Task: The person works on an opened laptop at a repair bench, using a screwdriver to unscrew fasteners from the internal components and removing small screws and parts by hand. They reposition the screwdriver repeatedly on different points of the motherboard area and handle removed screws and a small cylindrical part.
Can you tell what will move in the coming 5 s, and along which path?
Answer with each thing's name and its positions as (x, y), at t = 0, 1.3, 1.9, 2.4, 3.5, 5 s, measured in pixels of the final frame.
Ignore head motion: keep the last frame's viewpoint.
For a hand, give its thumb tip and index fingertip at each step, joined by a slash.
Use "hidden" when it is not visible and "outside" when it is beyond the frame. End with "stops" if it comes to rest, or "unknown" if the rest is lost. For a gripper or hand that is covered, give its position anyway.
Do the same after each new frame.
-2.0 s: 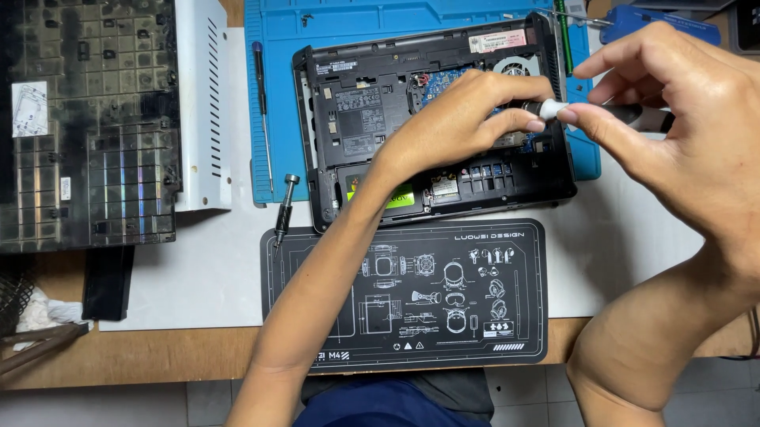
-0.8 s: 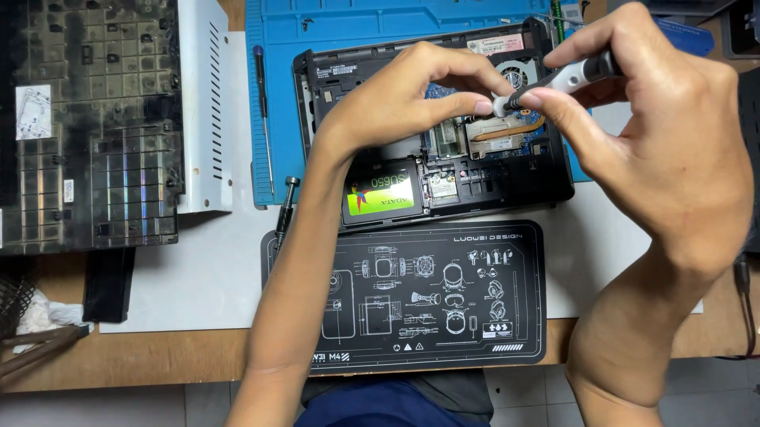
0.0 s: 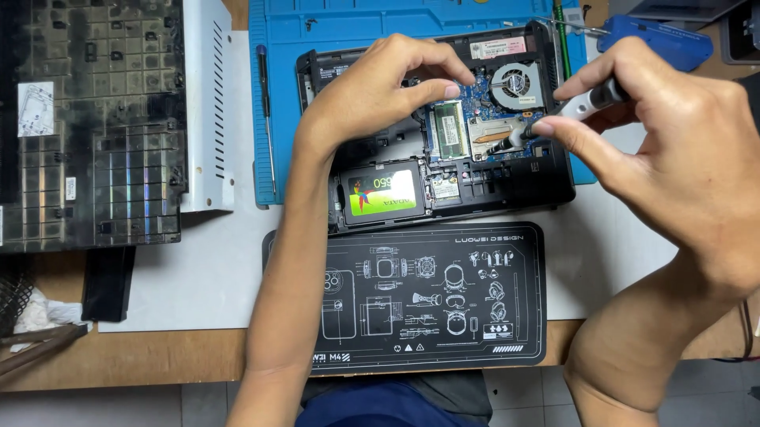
white and dark grey precision screwdriver: (568, 113) (566, 17) (541, 29) (546, 26) (539, 19) (538, 21)
left hand: (460, 89)/(474, 85) (459, 86)/(471, 78) (458, 86)/(467, 78) (459, 88)/(467, 82) (459, 90)/(468, 81) (450, 85)/(460, 75)
right hand: (538, 124)/(578, 103) outside (526, 14)/outside (542, 7)/outside (535, 9)/outside (534, 16)/outside

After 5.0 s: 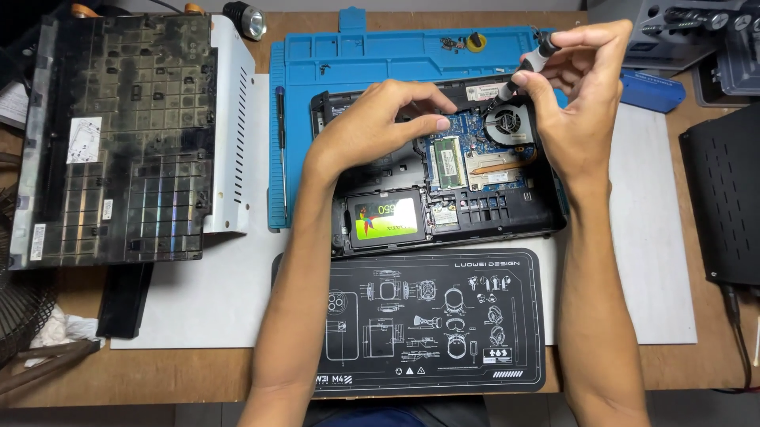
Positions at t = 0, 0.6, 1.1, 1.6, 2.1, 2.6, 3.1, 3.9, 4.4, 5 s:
white and dark grey precision screwdriver: (524, 71) (526, 68) (521, 71) (502, 25) (352, 33) (361, 38) (371, 36) (404, 6) (400, 6) outside
left hand: (449, 123)/(458, 115) (443, 118)/(454, 109) (394, 83)/(403, 73) (318, 56)/(328, 51) (318, 96)/(324, 93) (318, 100)/(325, 92) (319, 81)/(322, 76) (332, 62)/(337, 62) (323, 52)/(328, 48) (325, 48)/(333, 54)
right hand: (521, 68)/(563, 41) (517, 79)/(529, 56) (509, 81)/(520, 54) (495, 30)/outside (350, 42)/(348, 13) (363, 46)/(365, 16) (373, 42)/(376, 11) outside outside outside

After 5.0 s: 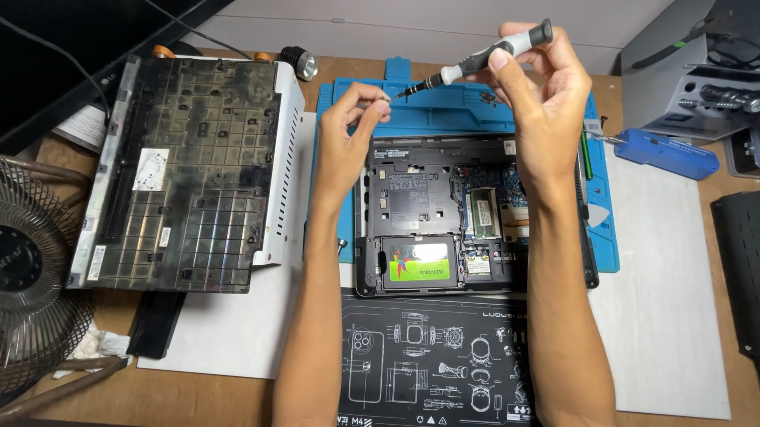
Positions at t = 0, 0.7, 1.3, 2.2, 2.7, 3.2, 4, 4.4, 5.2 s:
white and dark grey precision screwdriver: (477, 62) (469, 67) (470, 66) (467, 69) (460, 67) (412, 111) (400, 259) (600, 124) (631, 94)
tiny screw: hidden hidden hidden hidden hidden (364, 85) (372, 90) (379, 89) (392, 96)
left hand: (384, 102)/(389, 107) (386, 106)/(392, 112) (389, 106)/(394, 115) (385, 102)/(391, 111) (380, 98)/(388, 98) (364, 91)/(373, 94) (372, 98)/(382, 100) (374, 94)/(384, 101) (389, 100)/(397, 104)
right hand: (497, 54)/(502, 34) (485, 59)/(493, 37) (481, 54)/(497, 45) (484, 65)/(492, 41) (475, 62)/(491, 29) (411, 113)/(419, 90) (411, 268)/(430, 250) (615, 122)/(652, 113) (646, 86)/(745, 57)

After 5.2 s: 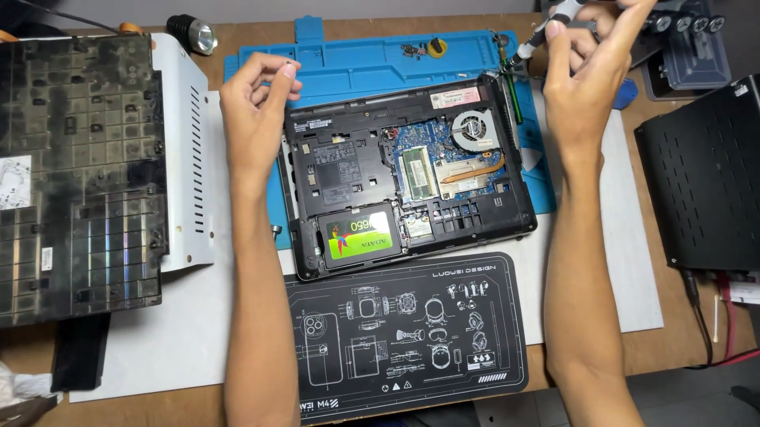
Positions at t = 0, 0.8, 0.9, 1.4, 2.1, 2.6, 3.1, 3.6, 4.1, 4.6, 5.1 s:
white and dark grey precision screwdriver: (545, 30) (538, 36) (538, 41) (540, 37) (539, 36) (542, 38) (537, 35) (544, 37) (542, 27) (530, 34) (513, 38)
tiny screw: (292, 62) (294, 64) (294, 65) (294, 65) (293, 64) (295, 65) (296, 66) (301, 65) (343, 74) (411, 96) (422, 100)
left hand: (289, 67)/(300, 71) (288, 67)/(298, 71) (289, 67)/(299, 71) (289, 68)/(299, 72) (288, 69)/(299, 72) (290, 69)/(300, 72) (291, 70)/(301, 74) (297, 71)/(308, 76) (341, 80)/(349, 83) (403, 99)/(416, 104) (416, 106)/(429, 107)
right hand: (559, 20)/outside (553, 21)/outside (546, 21)/outside (552, 20)/outside (547, 22)/outside (540, 24)/(583, 6) (540, 28)/outside (543, 23)/(590, 9) (544, 14)/outside (549, 22)/outside (534, 29)/outside

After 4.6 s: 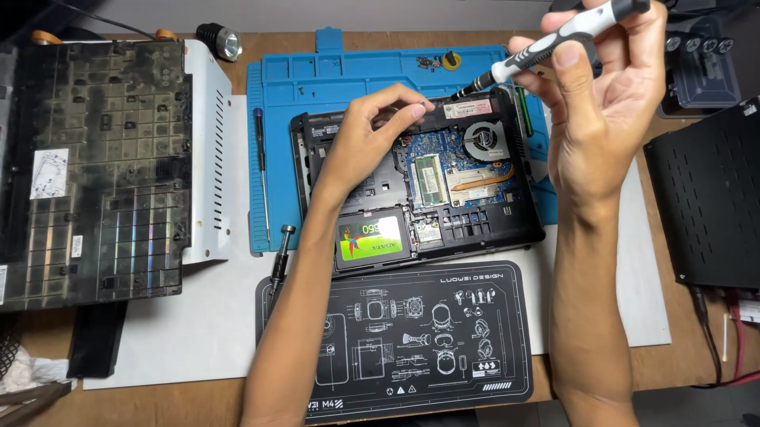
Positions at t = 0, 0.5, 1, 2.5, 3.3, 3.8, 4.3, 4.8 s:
white and dark grey precision screwdriver: (544, 49) (528, 52) (535, 52) (528, 182) (525, 179) (537, 179) (540, 188) (530, 192)
left hand: (420, 107)/(432, 113) (432, 114)/(444, 116) (432, 112)/(444, 115) (476, 158)/(490, 141) (510, 201)/(516, 195) (512, 202)/(529, 189) (520, 215)/(539, 189) (518, 217)/(525, 187)
right hand: (563, 38)/(596, 16) (549, 45)/(578, 10) (554, 40)/(585, 7) (530, 203)/(540, 180) (523, 192)/(541, 170) (536, 195)/(550, 178) (534, 196)/(550, 193) (538, 202)/(564, 195)

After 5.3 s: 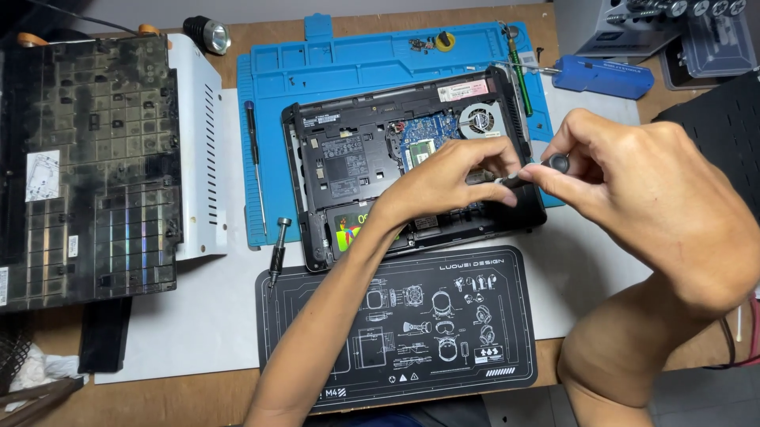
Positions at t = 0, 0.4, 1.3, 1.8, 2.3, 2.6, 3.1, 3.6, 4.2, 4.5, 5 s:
white and dark grey precision screwdriver: (533, 172) (543, 177) (544, 205) (547, 208) (546, 216) (544, 218) (543, 220) (536, 216) stops
left hand: (519, 200)/(517, 182) (520, 212)/(526, 199) (518, 226)/(524, 225) (518, 225)/(523, 229) (509, 222)/(522, 236) (509, 224)/(519, 239) (514, 237)/(517, 237) (520, 259)/(526, 219) (518, 238)/(516, 221) (516, 236)/(526, 221) (524, 245)/(516, 217)
right hand: (532, 175)/(564, 173) (537, 187)/(554, 172) (537, 214)/(555, 204) (539, 216)/(563, 207) (539, 220)/(567, 216) (536, 224)/(562, 216) (535, 228)/(554, 215) (536, 224)/(549, 208) (535, 224)/(540, 207) (535, 219)/(539, 205) (529, 218)/(538, 209)

